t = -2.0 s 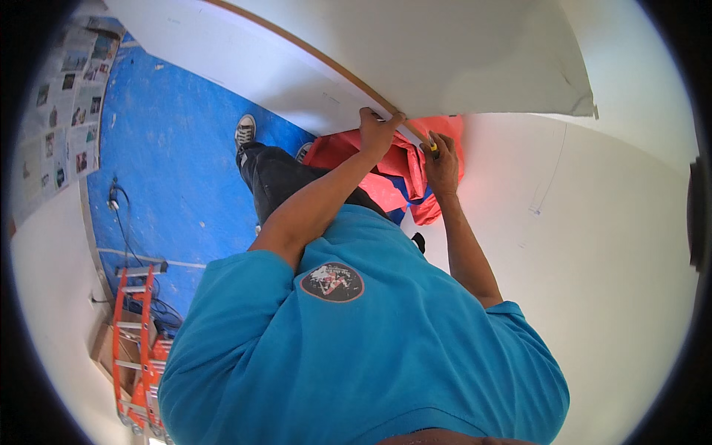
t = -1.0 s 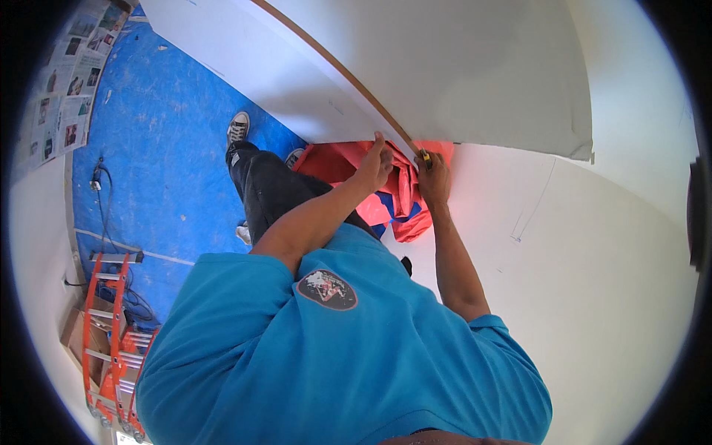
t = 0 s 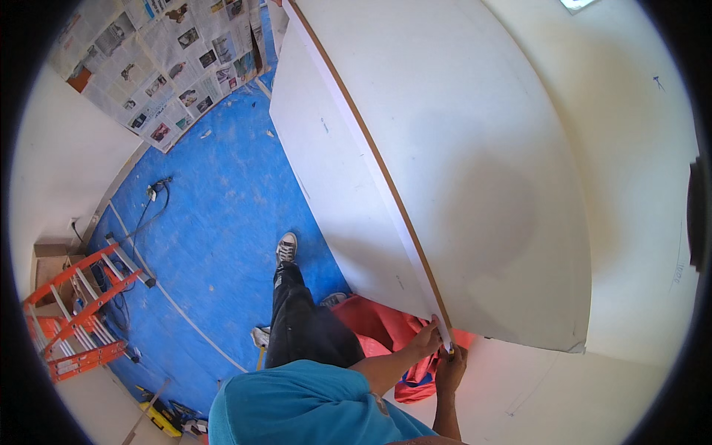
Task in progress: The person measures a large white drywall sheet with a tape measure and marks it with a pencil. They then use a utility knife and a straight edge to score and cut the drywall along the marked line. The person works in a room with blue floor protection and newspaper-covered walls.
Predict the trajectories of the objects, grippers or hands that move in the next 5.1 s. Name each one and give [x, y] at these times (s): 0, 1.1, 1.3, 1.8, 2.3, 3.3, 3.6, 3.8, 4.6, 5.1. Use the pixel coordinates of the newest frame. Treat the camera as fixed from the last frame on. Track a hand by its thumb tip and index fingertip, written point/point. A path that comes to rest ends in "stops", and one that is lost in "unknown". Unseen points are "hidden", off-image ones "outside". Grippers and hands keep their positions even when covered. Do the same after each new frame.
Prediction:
yellow and black utility knife: [451, 350] [447, 349] [448, 343] [449, 336] [455, 336] [455, 334] [455, 323] [434, 295] [357, 165] [364, 121]
long white wooden straight edge: [374, 164] [376, 174] [379, 172] [374, 160] [376, 163] [379, 170] [381, 173] [382, 174] [409, 168] [411, 177]
left hand: [436, 314]/[446, 318] [432, 315]/[442, 321] [434, 314]/[445, 320] [438, 311]/[452, 315] [440, 312]/[450, 315] [439, 317]/[448, 319] [436, 314]/[451, 317] [441, 322]/[451, 320] [446, 323]/[457, 328] [443, 321]/[456, 327]
right hand: [444, 350]/[452, 343] [437, 344]/[444, 330] [441, 341]/[445, 324] [438, 331]/[445, 319] [441, 332]/[450, 319] [443, 329]/[449, 319] [441, 327]/[452, 314] [427, 304]/[435, 284] [359, 173]/[361, 169] [373, 142]/[376, 119]

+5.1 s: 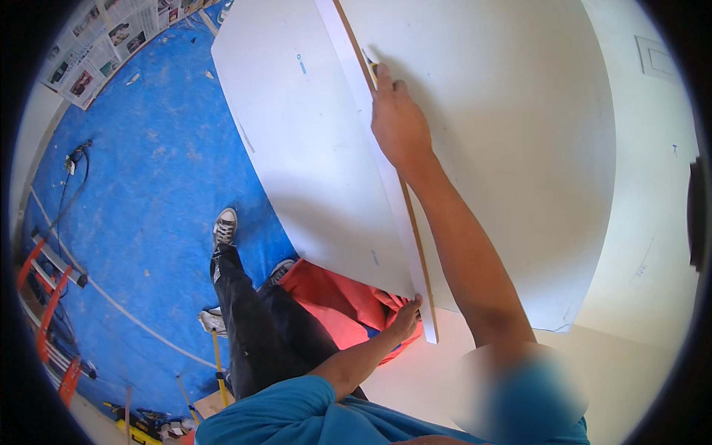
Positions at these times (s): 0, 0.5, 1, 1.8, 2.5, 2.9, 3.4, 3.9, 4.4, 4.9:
yellow and black utility knife: [375, 70] [351, 22] [349, 23] [368, 66] [392, 140] [402, 180] [416, 237] [422, 273] [427, 293] [429, 305]
long white wooden straight edge: [382, 136] [378, 119] [378, 123] [378, 137] [377, 169] [371, 156] [371, 173] [378, 202] [382, 216] [381, 216]
right hand: [383, 98]/[391, 70] [360, 44]/[366, 18] [356, 44]/[363, 21] [371, 91]/[378, 61] [394, 170]/[399, 139] [403, 213]/[410, 182] [414, 267]/[424, 240] [421, 301]/[433, 277] [425, 318]/[433, 297] [430, 333]/[438, 310]

